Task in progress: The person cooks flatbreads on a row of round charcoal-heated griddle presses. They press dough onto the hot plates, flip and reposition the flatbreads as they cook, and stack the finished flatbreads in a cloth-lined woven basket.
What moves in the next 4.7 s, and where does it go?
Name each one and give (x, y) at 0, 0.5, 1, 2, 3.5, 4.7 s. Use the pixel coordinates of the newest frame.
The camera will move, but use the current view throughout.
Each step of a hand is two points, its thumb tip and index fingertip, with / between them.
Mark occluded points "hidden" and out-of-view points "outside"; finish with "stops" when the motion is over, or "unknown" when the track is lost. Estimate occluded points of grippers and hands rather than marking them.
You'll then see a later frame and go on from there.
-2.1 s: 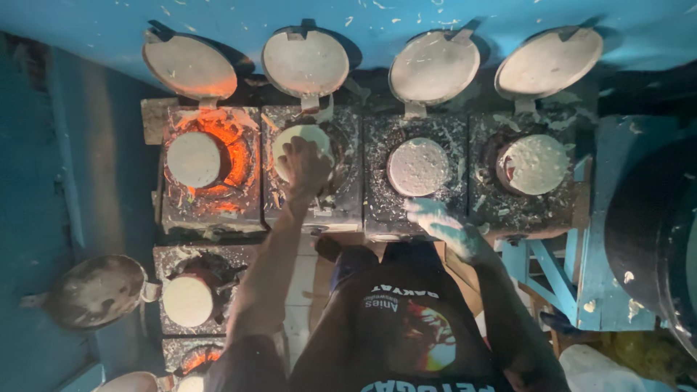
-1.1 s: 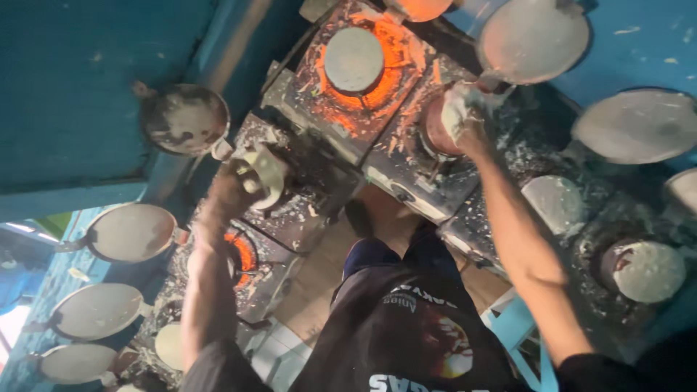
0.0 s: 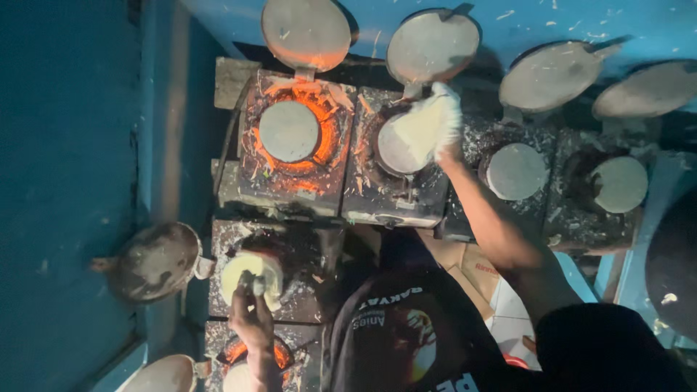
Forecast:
lump of white dough: (429, 125) (471, 90) (456, 110) (290, 123) (357, 116) (246, 254)
thin round flatbread: (251, 280) (244, 269) (244, 269) (249, 275) (250, 267) (244, 387)
thin round flatbread: (289, 131) (289, 131) (289, 114) hidden hidden hidden
left hand: (256, 291)/(245, 276) (302, 173)/(293, 152) (302, 122)/(290, 112) (280, 295)/(263, 280) (282, 282)/(259, 278) (284, 380)/(261, 381)
right hand: (411, 134)/(417, 116) (466, 87)/(458, 80) (471, 90)/(452, 85) (294, 150)/(277, 131) (346, 93)/(331, 111) (246, 278)/(236, 260)

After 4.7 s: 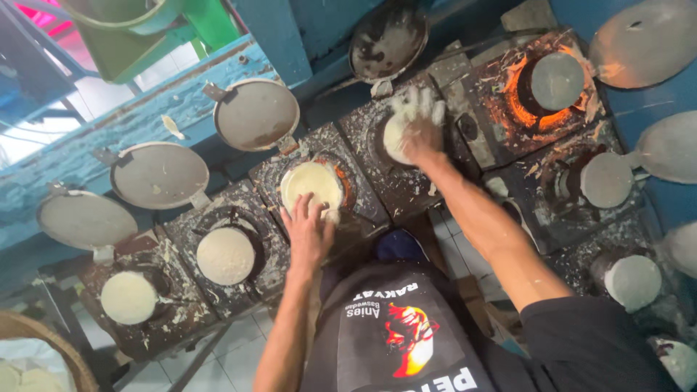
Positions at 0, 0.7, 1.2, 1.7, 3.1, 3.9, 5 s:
lump of white dough: (414, 118) (425, 120) (479, 75) (485, 120) (330, 175) (357, 123) (260, 248)
thin round flatbread: (311, 189) (315, 185) (312, 187) (303, 177) (226, 257) (230, 252) (104, 294)
left hand: (333, 221)/(324, 202) (340, 199)/(312, 182) (342, 202)/(323, 194) (301, 194)/(293, 188) (259, 293)/(239, 278) (267, 260)/(245, 253) (127, 306)/(112, 295)
right hand: (391, 131)/(398, 114) (403, 124)/(406, 110) (460, 71)/(434, 76) (494, 99)/(474, 96) (312, 186)/(314, 166) (358, 112)/(339, 120) (257, 256)/(247, 252)

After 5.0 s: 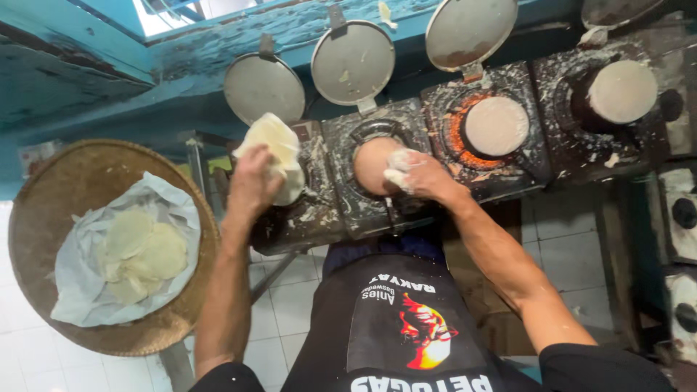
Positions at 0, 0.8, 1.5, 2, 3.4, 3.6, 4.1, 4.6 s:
lump of white dough: (401, 169) (380, 167) (379, 156) (435, 146) (288, 256) (323, 241) (282, 162) (273, 186)
thin round flatbread: (272, 155) (278, 174) (277, 176) (277, 178) (133, 231) (130, 233) (127, 241) (127, 241)
left hand: (280, 177)/(272, 160) (305, 207)/(289, 189) (295, 220)/(285, 192) (287, 219)/(284, 194) (114, 247)/(93, 239) (110, 248)/(70, 247) (188, 242)/(168, 223) (286, 232)/(282, 211)
right hand: (396, 176)/(386, 170) (355, 193)/(352, 175) (365, 170)/(368, 155) (466, 119)/(434, 121) (285, 242)/(278, 227) (323, 212)/(307, 194) (264, 178)/(264, 162) (246, 210)/(249, 181)

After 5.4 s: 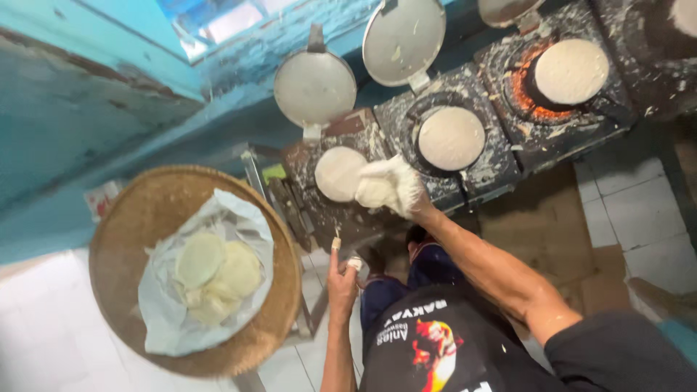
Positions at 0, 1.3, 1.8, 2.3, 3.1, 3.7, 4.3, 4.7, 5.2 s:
lump of white dough: (389, 183) outside outside outside outside outside outside outside outside
left hand: (354, 263)/(336, 240) (558, 357)/(555, 351) outside outside outside outside outside outside outside
right hand: (381, 177)/(366, 172) outside outside outside outside outside outside outside outside

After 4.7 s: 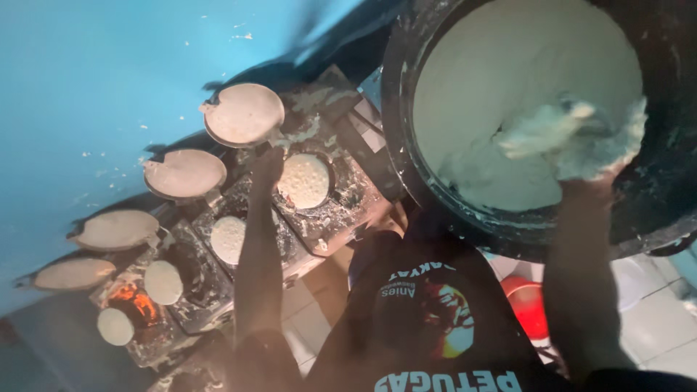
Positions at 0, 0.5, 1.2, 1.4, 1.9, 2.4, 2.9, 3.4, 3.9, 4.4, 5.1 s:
lump of white dough: (572, 136) (587, 223) (558, 249) (536, 253) (467, 236) (488, 245) (514, 224) (447, 217) (471, 219) (393, 192) (357, 241)
thin round flatbread: (304, 181) (304, 181) (304, 181) (304, 181) (304, 181) (306, 181) (306, 180) (306, 181) (307, 181) (243, 222) (232, 238)
left hand: (284, 141)/(283, 144) (268, 152)/(281, 167) (286, 154)/(275, 143) (311, 176)/(301, 163) (320, 214)/(311, 181) (290, 169)/(287, 152) (318, 187)/(314, 174) (318, 164)/(282, 143) (305, 163)/(292, 149) (230, 233)/(228, 227) (236, 239)/(210, 235)
right hand: (635, 113)/(594, 103) (639, 218)/(607, 232) (612, 264)/(577, 248) (596, 266)/(553, 233) (514, 234)/(477, 220) (503, 241)/(479, 215) (547, 217)/(513, 203) (475, 216)/(452, 199) (498, 205)/(472, 188) (404, 175)/(378, 168) (373, 225)/(357, 215)

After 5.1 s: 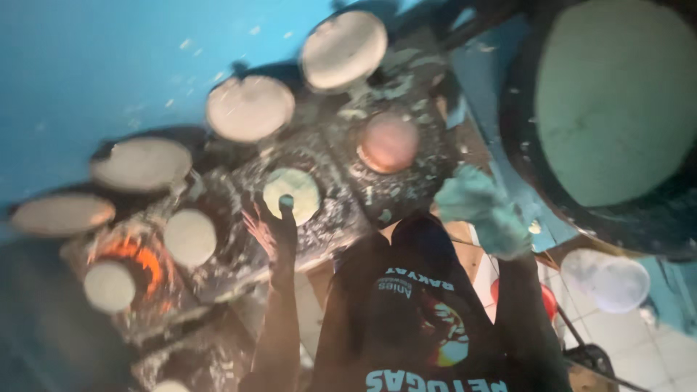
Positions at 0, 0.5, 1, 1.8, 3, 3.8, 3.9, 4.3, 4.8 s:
lump of white dough: (479, 209) (538, 230) (509, 182) (399, 138) (396, 124) (433, 165) (417, 172) (357, 210) (322, 249)
thin round flatbread: (291, 196) (290, 195) (290, 195) (290, 195) (289, 194) (254, 185) (214, 183) (125, 231) (187, 232)
left hand: (287, 199)/(259, 189) (415, 79)/(411, 55) (368, 176)/(354, 164) (357, 261)/(357, 252) (320, 206)/(294, 186) (237, 190)/(236, 189) (202, 196)/(202, 190) (114, 232)/(114, 214) (214, 252)/(205, 238)
right hand: (507, 193)/(484, 182) (538, 231)/(518, 212) (518, 161)/(485, 145) (394, 157)/(396, 139) (397, 138)/(397, 122) (441, 141)/(419, 144) (421, 152)/(398, 155) (365, 188)/(346, 201) (319, 258)/(311, 239)

